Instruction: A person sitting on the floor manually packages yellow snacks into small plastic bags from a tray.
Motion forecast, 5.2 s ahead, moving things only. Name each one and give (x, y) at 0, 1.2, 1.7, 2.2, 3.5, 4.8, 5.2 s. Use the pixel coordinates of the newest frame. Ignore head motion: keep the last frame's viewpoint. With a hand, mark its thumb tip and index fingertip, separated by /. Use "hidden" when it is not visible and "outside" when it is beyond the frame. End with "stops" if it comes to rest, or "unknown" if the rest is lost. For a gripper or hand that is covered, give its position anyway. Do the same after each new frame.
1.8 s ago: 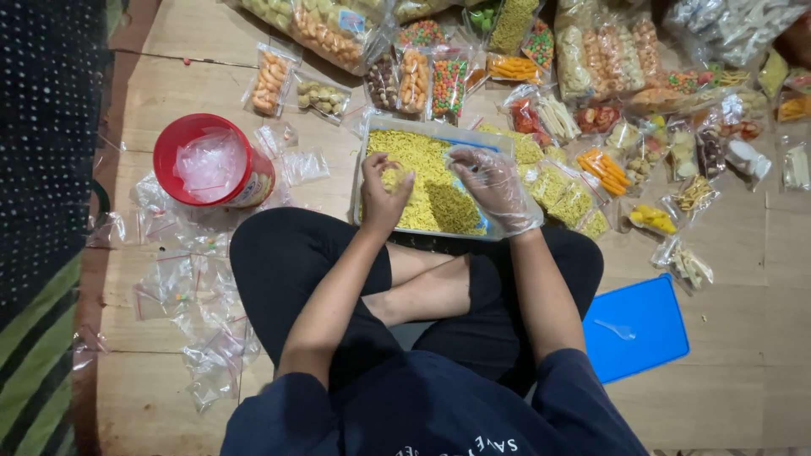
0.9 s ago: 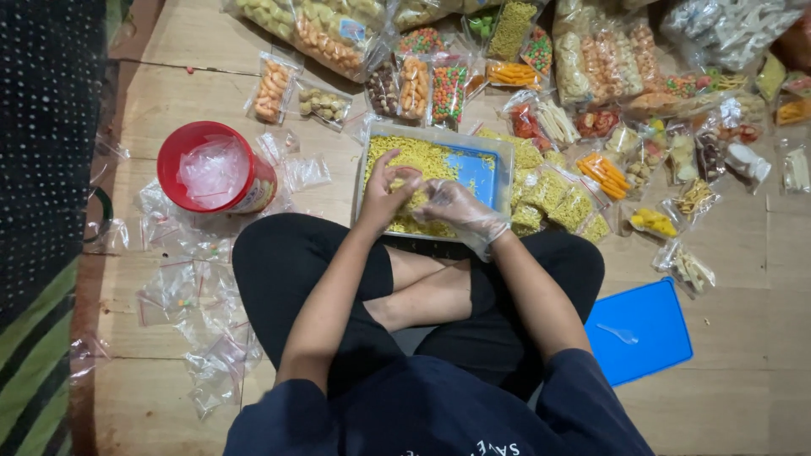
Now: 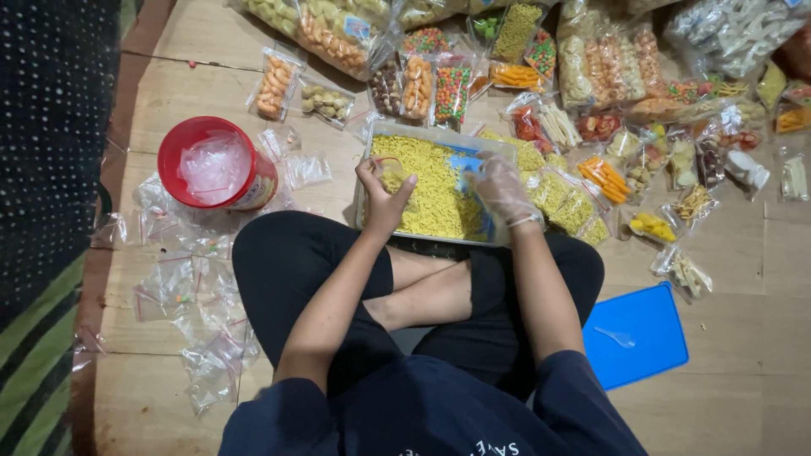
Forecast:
small clear zip bag for yellow snacks: (392, 177) (428, 196) (428, 194) (426, 195) (422, 185) (427, 190) (420, 178)
left hand: (416, 175)/(379, 160) (435, 212)/(420, 181) (435, 207)/(418, 178) (438, 213)/(422, 178) (435, 198)/(426, 193) (430, 214)/(422, 178) (430, 199)/(425, 190)
right hand: (463, 177)/(474, 159) (448, 182)/(448, 177) (462, 190)/(438, 166) (435, 184)/(428, 170) (467, 163)/(463, 154) (464, 163)/(458, 157) (442, 185)/(447, 176)

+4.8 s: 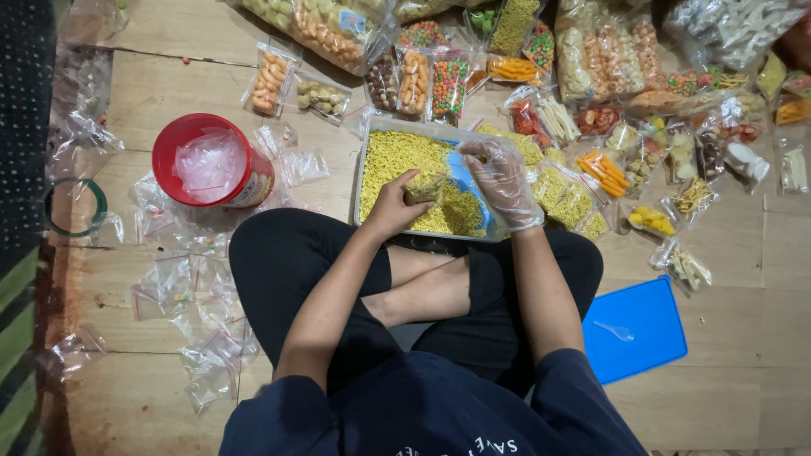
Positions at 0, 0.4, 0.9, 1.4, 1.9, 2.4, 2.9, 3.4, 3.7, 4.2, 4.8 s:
small clear zip bag for yellow snacks: (426, 185) (419, 172) (417, 175) (425, 179) (429, 195) (428, 197) (427, 195) (427, 199) (427, 204) stops
left hand: (430, 209)/(421, 173) (429, 194)/(424, 184) (425, 196)/(416, 190) (431, 195)/(410, 166) (438, 213)/(432, 184) (439, 214)/(435, 188) (433, 211)/(430, 187) (433, 200)/(436, 182) stops
right hand: (464, 158)/(458, 151) (442, 180)/(446, 171) (440, 190)/(438, 172) (444, 192)/(449, 195) (450, 171)/(434, 189) (458, 187)/(435, 192) (440, 192)/(452, 188) (442, 193)/(451, 190) (438, 194)/(449, 187) (440, 188)/(450, 183) (437, 185)/(452, 189)

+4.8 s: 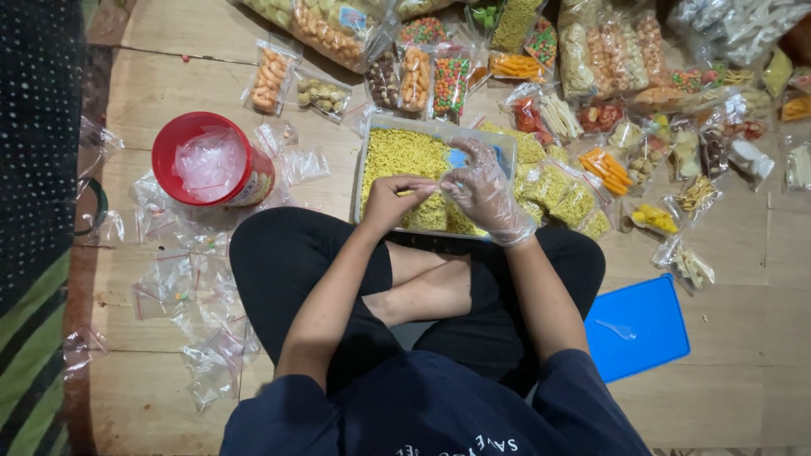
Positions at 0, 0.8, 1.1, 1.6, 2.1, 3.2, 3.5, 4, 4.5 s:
small clear zip bag for yellow snacks: (428, 206) (430, 206) (426, 205) (429, 207) (556, 177) (552, 189) stops
small clear zip bag for yellow snacks: (360, 119) (360, 119) (360, 119) (360, 119) (360, 119) (352, 115) (346, 107) (325, 110) (407, 185)
left hand: (429, 194)/(431, 184) (422, 185)/(425, 187) (417, 181)/(418, 185) (419, 179)/(418, 188) (404, 162)/(411, 161) (357, 140)/(359, 134) (352, 128)/(351, 108) (322, 119)/(296, 89) (396, 184)/(395, 164)
right hand: (436, 185)/(450, 188) (436, 182)/(454, 183) (437, 186)/(455, 188) (441, 189)/(457, 189) (581, 147)/(602, 151) (588, 128)/(592, 127) (580, 125)/(584, 124) (537, 123)/(539, 125) (412, 191)/(420, 195)

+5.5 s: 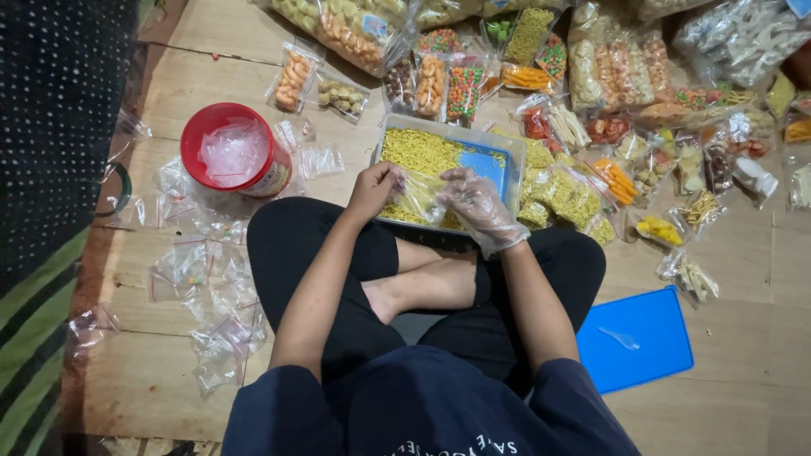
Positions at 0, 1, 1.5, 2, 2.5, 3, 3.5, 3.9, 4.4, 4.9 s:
small clear zip bag for yellow snacks: (419, 193) (424, 185) (418, 176) (428, 177) (428, 184) (432, 186) (430, 194) (432, 198) (425, 191) (423, 196)
left hand: (397, 171)/(402, 180) (403, 168)/(405, 172) (390, 162)/(392, 165) (423, 179)/(414, 170) (418, 188)/(421, 183) (426, 192)/(422, 197) (421, 195)/(418, 202) (423, 200)/(419, 207) (438, 213)/(429, 164) (436, 210)/(429, 178)
right hand: (441, 198)/(446, 202) (444, 183)/(450, 189) (441, 183)/(447, 187) (440, 175)/(453, 189) (424, 192)/(418, 190) (419, 195)/(420, 191) (421, 196)/(428, 198) (423, 198)/(438, 203) (440, 192)/(451, 201) (441, 194)/(450, 203)

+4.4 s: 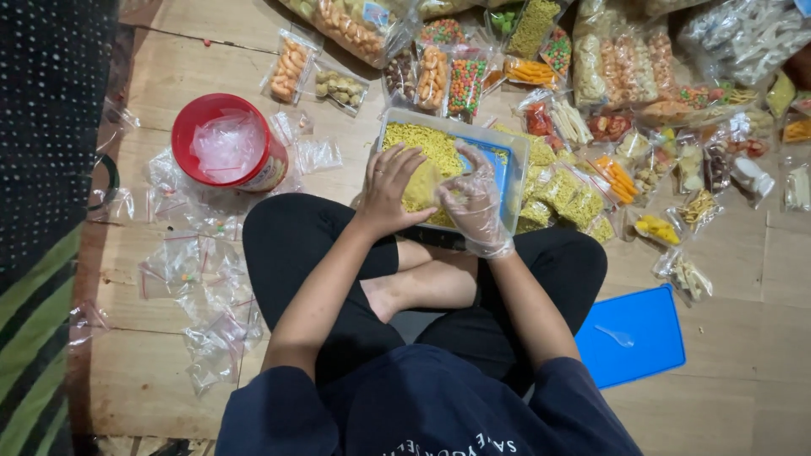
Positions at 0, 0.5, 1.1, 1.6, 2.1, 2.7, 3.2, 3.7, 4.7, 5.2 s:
small clear zip bag for yellow snacks: (422, 185) (420, 190) (412, 188) (428, 189) (434, 187) (446, 181) (442, 176) (437, 182) (417, 179) (427, 188)
left hand: (435, 207)/(427, 157) (433, 204)/(426, 171) (426, 202)/(422, 168) (435, 202)/(435, 170) (437, 200)/(436, 170) (448, 195)/(444, 167) (449, 189)/(446, 160) (448, 196)/(447, 167) (435, 195)/(424, 161) (433, 204)/(430, 174)
right hand: (437, 187)/(449, 196) (439, 188)/(448, 198) (451, 217)/(459, 201) (460, 177)/(465, 176) (479, 175)/(476, 183) (466, 188)/(458, 160) (479, 173)/(470, 146) (453, 188)/(450, 166) (434, 208)/(440, 195) (454, 181)/(455, 177)

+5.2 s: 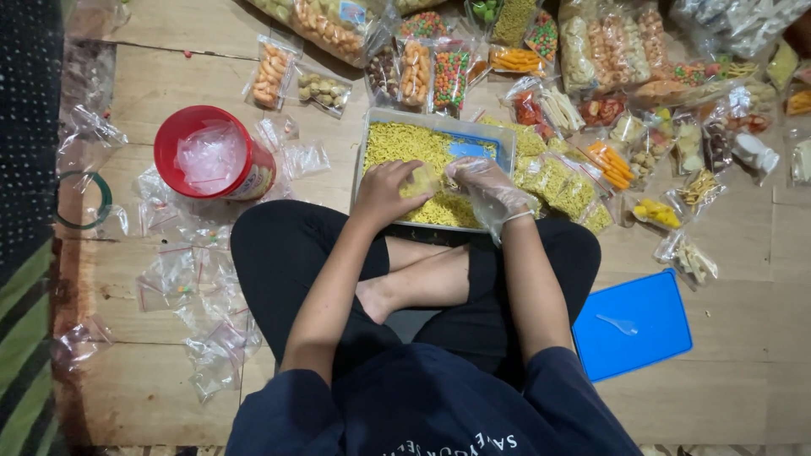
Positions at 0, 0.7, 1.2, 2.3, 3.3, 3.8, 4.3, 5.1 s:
left hand: (426, 197)/(421, 166) (431, 200)/(427, 173) (431, 193)/(425, 168) (434, 203)/(429, 161) (423, 182)/(408, 152) (435, 207)/(422, 169) (433, 213)/(423, 177) (432, 206)/(423, 173)
right hand: (446, 172)/(447, 169) (459, 185)/(441, 170) (448, 185)/(434, 174) (434, 186)/(436, 169) (437, 204)/(440, 190) (437, 168)/(444, 166) (466, 180)/(440, 170) (437, 186)/(431, 167)

